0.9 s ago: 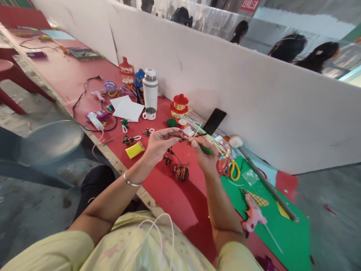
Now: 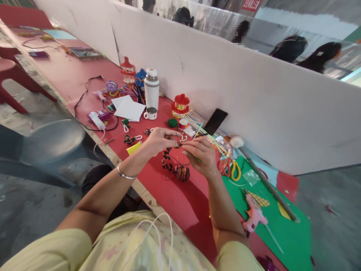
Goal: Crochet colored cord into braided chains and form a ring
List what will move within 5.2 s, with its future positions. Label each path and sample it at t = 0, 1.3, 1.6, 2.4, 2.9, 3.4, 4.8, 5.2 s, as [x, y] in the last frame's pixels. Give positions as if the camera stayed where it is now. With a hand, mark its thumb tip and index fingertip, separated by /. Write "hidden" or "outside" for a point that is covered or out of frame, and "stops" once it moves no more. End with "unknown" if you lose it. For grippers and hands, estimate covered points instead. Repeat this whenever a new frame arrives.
green-handled crochet hook: [197, 158] [209, 146] [209, 146] [209, 146] [210, 145] [210, 144] [211, 153] [214, 151]
multicolored braided cord chain: [168, 152] [177, 150] [181, 151] [182, 151] [183, 151] [179, 151] [187, 153] [182, 155]
left hand: [180, 145]/[183, 137] [191, 142]/[190, 131] [191, 144]/[191, 133] [192, 140]/[192, 130] [192, 140]/[192, 130] [190, 138]/[191, 131] [195, 143]/[197, 130] [191, 150]/[195, 137]
right hand: [183, 152]/[180, 148] [204, 142]/[197, 140] [204, 140]/[196, 139] [203, 140]/[196, 137] [207, 139]/[199, 137] [206, 138]/[198, 138] [201, 150]/[198, 143] [203, 151]/[199, 146]

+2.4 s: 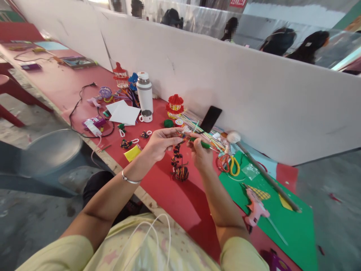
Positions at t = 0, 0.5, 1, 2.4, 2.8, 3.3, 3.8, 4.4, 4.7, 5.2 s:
green-handled crochet hook: [202, 144] [203, 142] [204, 142] [204, 150] [206, 149] [208, 147] [208, 145] [204, 149] [199, 156] [199, 157]
multicolored braided cord chain: [177, 151] [177, 151] [173, 151] [181, 152] [176, 155] [175, 154] [178, 151] [171, 147] [166, 149] [164, 151]
left hand: [184, 139]/[184, 130] [184, 140]/[184, 130] [183, 137]/[183, 130] [187, 142]/[189, 129] [184, 149]/[188, 136] [184, 146]/[188, 133] [184, 141]/[185, 129] [179, 137]/[181, 127] [176, 140]/[178, 128] [175, 141]/[179, 131]
right hand: [196, 138]/[190, 136] [199, 136]/[192, 136] [199, 136]/[192, 136] [193, 148]/[191, 142] [196, 149]/[191, 145] [198, 148]/[194, 144] [199, 144]/[193, 141] [193, 145]/[189, 140] [184, 150]/[183, 144] [186, 152]/[184, 147]

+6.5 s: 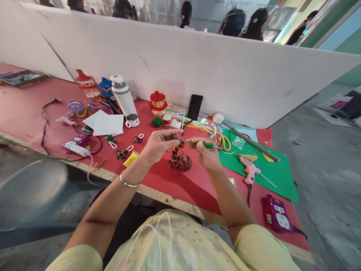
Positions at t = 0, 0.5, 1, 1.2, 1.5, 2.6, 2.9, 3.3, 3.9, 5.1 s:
green-handled crochet hook: [206, 145] [204, 146] [198, 145] [201, 147] [206, 150] [214, 159] [216, 162] [219, 164] [213, 150] [213, 150]
left hand: [182, 143]/[183, 131] [183, 143]/[184, 130] [183, 135]/[179, 123] [182, 141]/[181, 132] [182, 143]/[183, 132] [189, 147]/[191, 133] [187, 148]/[190, 134] [187, 151]/[191, 139] [191, 147]/[190, 132] [190, 143]/[188, 130]
right hand: [198, 143]/[192, 141] [197, 141]/[193, 138] [194, 139]/[190, 136] [197, 142]/[193, 139] [197, 149]/[193, 143] [197, 158]/[197, 152] [197, 161]/[197, 154] [199, 163]/[198, 157] [207, 146]/[200, 143] [206, 143]/[201, 142]

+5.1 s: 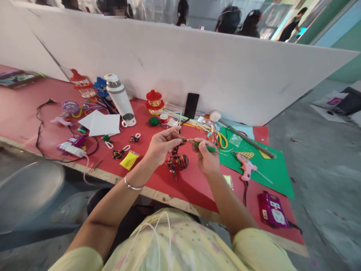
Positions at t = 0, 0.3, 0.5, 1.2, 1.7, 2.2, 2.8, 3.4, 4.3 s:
left hand: [184, 141]/[182, 128] [186, 141]/[183, 127] [184, 140]/[182, 127] [184, 143]/[183, 129] [185, 143]/[183, 129] [186, 142]/[181, 129] [186, 145]/[175, 122] [185, 142]/[182, 126] [187, 141]/[183, 126]

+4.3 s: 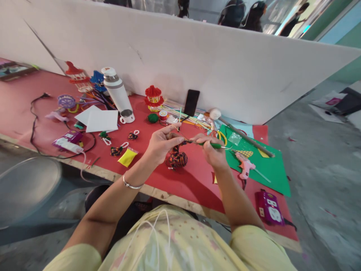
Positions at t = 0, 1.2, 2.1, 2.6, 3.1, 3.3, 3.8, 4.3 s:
green-handled crochet hook: [212, 145] [212, 152] [199, 164] [208, 161] [218, 153] [214, 155] [211, 156] [206, 158]
left hand: [187, 139]/[183, 124] [186, 139]/[181, 124] [190, 141]/[185, 126] [187, 143]/[185, 127] [189, 146]/[189, 128] [188, 142]/[187, 128] [188, 139]/[187, 129] [187, 138]/[183, 127]
right hand: [205, 142]/[198, 142] [200, 149]/[192, 148] [189, 155]/[185, 147] [193, 156]/[188, 150] [204, 151]/[198, 150] [200, 153]/[194, 150] [199, 152]/[193, 150] [196, 155]/[188, 151]

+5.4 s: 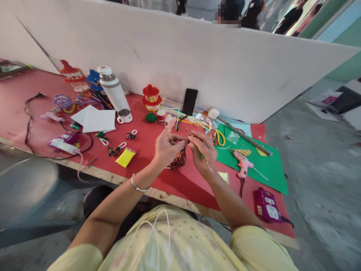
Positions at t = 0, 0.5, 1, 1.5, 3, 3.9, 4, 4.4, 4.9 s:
green-handled crochet hook: [201, 154] [211, 140] [201, 160] [208, 157] [213, 153] [219, 155] [221, 154] [205, 154] [215, 154]
left hand: [190, 141]/[176, 119] [185, 143]/[184, 123] [189, 137]/[184, 121] [185, 143]/[183, 126] [183, 143]/[186, 130] [187, 143]/[190, 132] [188, 144]/[190, 133] [193, 140]/[190, 127] [185, 143]/[186, 137]
right hand: [190, 147]/[188, 138] [200, 140]/[195, 141] [188, 150]/[186, 143] [193, 156]/[189, 150] [197, 153]/[193, 146] [201, 156]/[196, 151] [202, 156]/[198, 150] [192, 148]/[190, 141] [198, 154]/[196, 146]

